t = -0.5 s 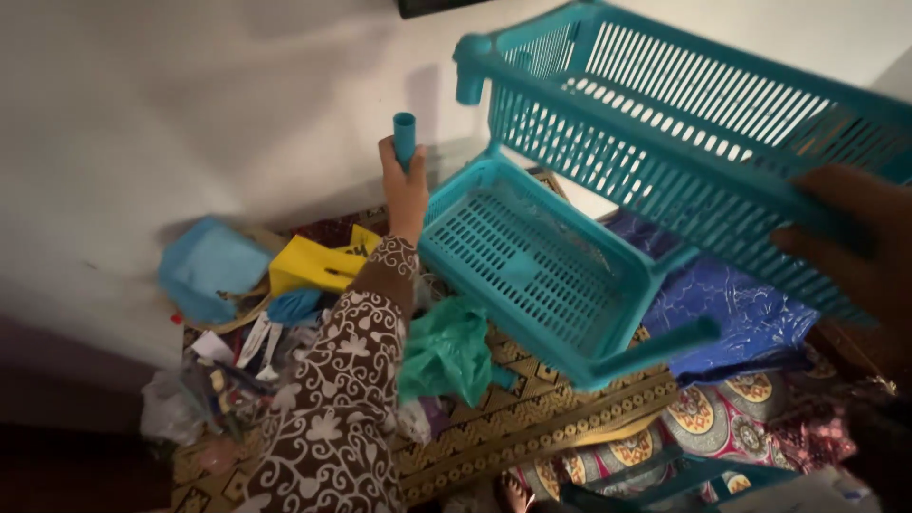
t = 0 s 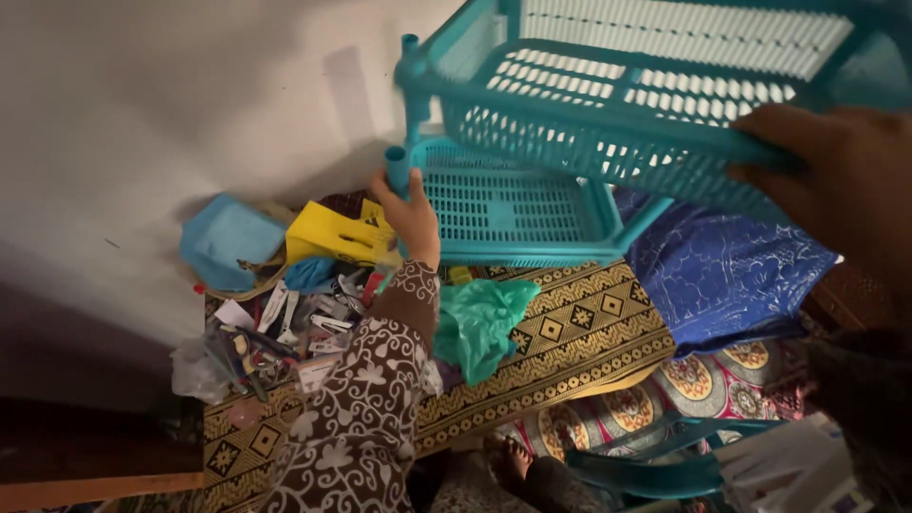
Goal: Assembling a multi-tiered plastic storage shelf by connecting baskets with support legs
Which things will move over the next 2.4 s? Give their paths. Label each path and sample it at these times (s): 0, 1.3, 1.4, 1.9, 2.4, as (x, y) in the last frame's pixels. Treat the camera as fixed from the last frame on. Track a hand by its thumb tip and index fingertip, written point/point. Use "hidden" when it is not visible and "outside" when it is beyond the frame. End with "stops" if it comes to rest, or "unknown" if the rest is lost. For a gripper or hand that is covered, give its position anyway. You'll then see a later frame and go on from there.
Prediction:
deep teal slotted plastic basket: (648, 100) (593, 122) (593, 124) (594, 121) (583, 122)
teal basket base with support legs: (510, 211) (518, 240) stops
left hand: (410, 169)/(385, 166) (432, 207)/(424, 188) (419, 201)/(424, 185) (407, 181)/(430, 171) (408, 165)/(427, 163)
right hand: (737, 169)/(748, 126) (684, 178)/(689, 169) (676, 185)/(682, 172) (673, 185)/(684, 176) (664, 186)/(661, 168)

